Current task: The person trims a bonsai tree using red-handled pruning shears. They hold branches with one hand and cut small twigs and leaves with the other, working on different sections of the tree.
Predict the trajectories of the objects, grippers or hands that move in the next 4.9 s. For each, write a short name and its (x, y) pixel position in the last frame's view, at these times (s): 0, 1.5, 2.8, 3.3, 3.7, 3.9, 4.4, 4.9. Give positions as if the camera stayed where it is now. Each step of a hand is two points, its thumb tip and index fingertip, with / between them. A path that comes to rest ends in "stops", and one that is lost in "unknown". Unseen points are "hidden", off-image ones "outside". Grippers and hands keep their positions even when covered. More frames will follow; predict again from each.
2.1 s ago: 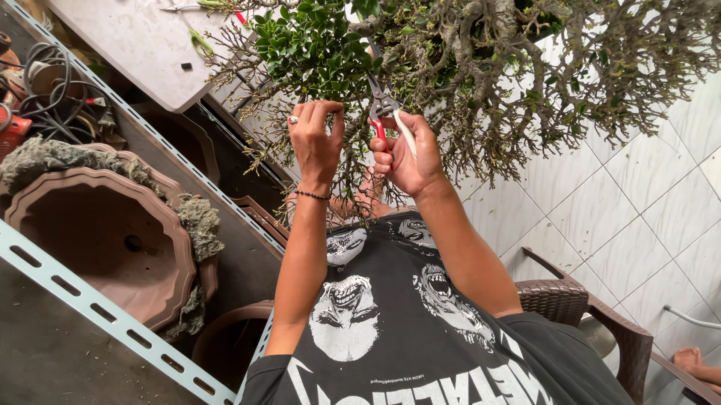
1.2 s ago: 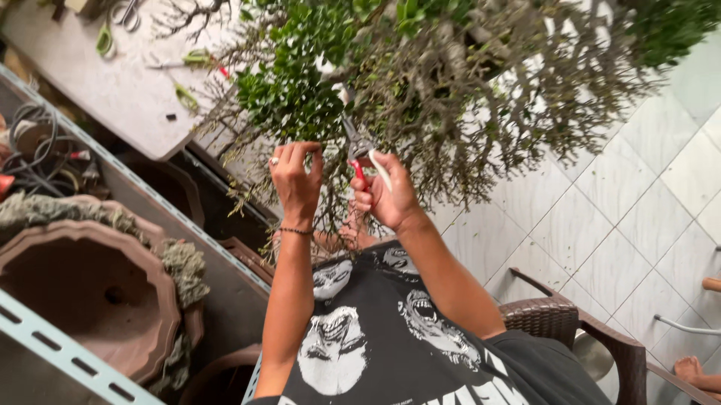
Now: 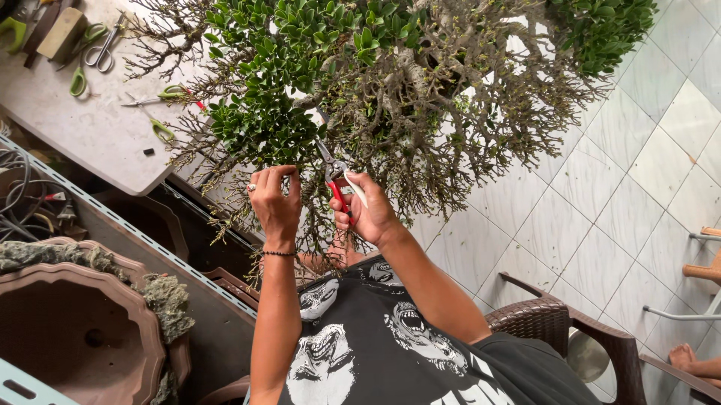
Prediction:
red and white handled pruning shears: (336, 178) (328, 206) (324, 200) (321, 202) (320, 200) (320, 198) (318, 193) (319, 192)
left hand: (293, 170)/(294, 167) (285, 173)/(282, 165) (280, 175)/(280, 166) (284, 166)/(280, 160) (280, 167)/(279, 161) (280, 168)/(280, 163) (283, 169)/(279, 151) (283, 167)/(286, 159)
right hand: (347, 173)/(333, 183) (330, 202)/(329, 210) (334, 193)/(322, 204) (324, 197)/(324, 206) (320, 194)/(321, 203) stops

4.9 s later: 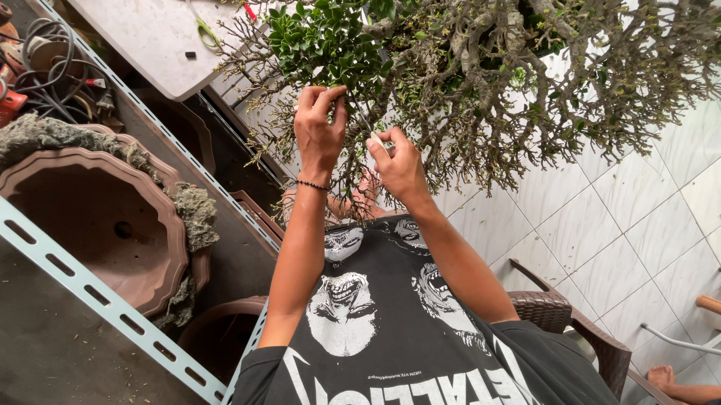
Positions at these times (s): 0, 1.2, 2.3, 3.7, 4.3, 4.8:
red and white handled pruning shears: (372, 134) (378, 134) (390, 134) (384, 138) (384, 143) (393, 137)
left hand: (338, 97)/(344, 89) (339, 86)/(335, 85) (346, 109)/(348, 106) (342, 106)/(344, 104) (344, 105)/(344, 101) (333, 100)/(332, 97)
right hand: (370, 141)/(374, 141) (377, 141)/(382, 139) (386, 147)/(397, 128) (382, 138)/(380, 142) (385, 132)/(381, 144) (400, 128)/(392, 139)

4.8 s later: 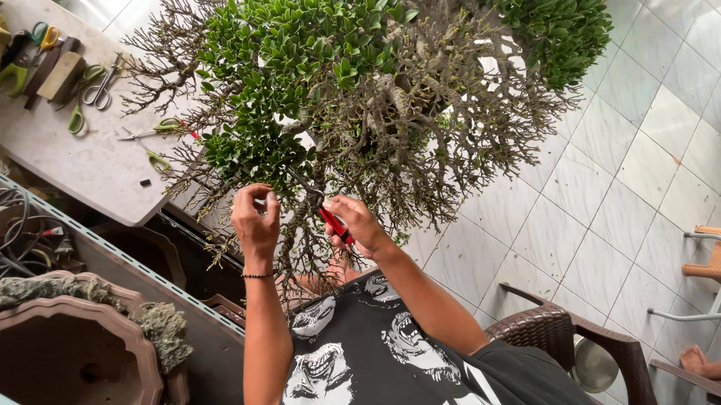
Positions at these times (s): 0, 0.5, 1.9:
red and white handled pruning shears: (324, 209) (368, 261) (383, 264)
left hand: (269, 193)/(268, 190) (249, 188)/(245, 173) (277, 183)/(274, 189)
right hand: (327, 201)/(325, 211) (364, 254)/(361, 256) (377, 256)/(372, 257)

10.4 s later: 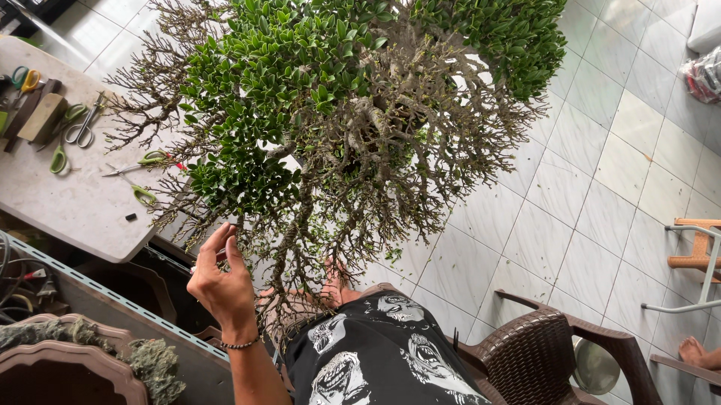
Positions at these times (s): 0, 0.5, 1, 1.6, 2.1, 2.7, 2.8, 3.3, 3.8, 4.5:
red and white handled pruning shears: hidden hidden hidden (432, 234) (367, 155) (364, 157) (364, 157) (363, 158) (368, 169) (346, 163)
left hand: (231, 237)/(224, 223) (236, 237)/(225, 226) (235, 239)/(224, 232) (214, 250)/(207, 234) (289, 170)/(285, 154) (319, 102)/(318, 92) (318, 102)/(315, 91) (317, 109)/(317, 97) (313, 116)/(311, 98) (314, 118)/(310, 103)

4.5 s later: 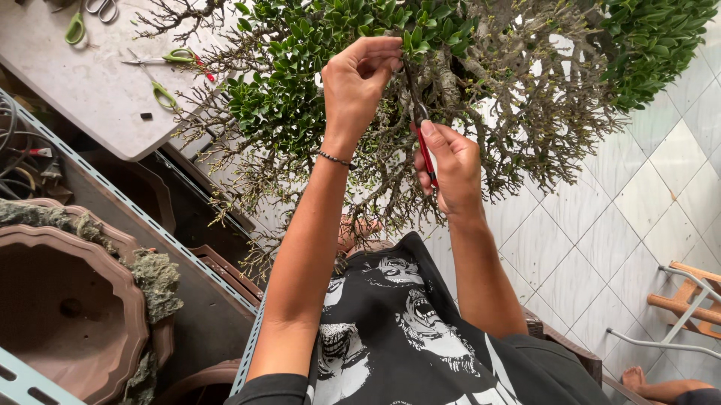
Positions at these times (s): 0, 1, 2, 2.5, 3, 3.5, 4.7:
red and white handled pruning shears: (420, 127) (450, 127) (449, 126) (447, 125) (444, 126) (447, 127) (452, 123)
left hand: (398, 62)/(400, 42) (411, 76)/(412, 37) (403, 63)/(408, 26) (397, 63)/(405, 23) (396, 64)/(403, 22) (394, 63)/(403, 25) (396, 66)/(410, 24)
right hand: (425, 128)/(412, 132) (432, 135)/(466, 108) (432, 133)/(463, 106) (431, 131)/(461, 105) (428, 132)/(458, 104) (430, 135)/(462, 109) (434, 131)/(468, 105)

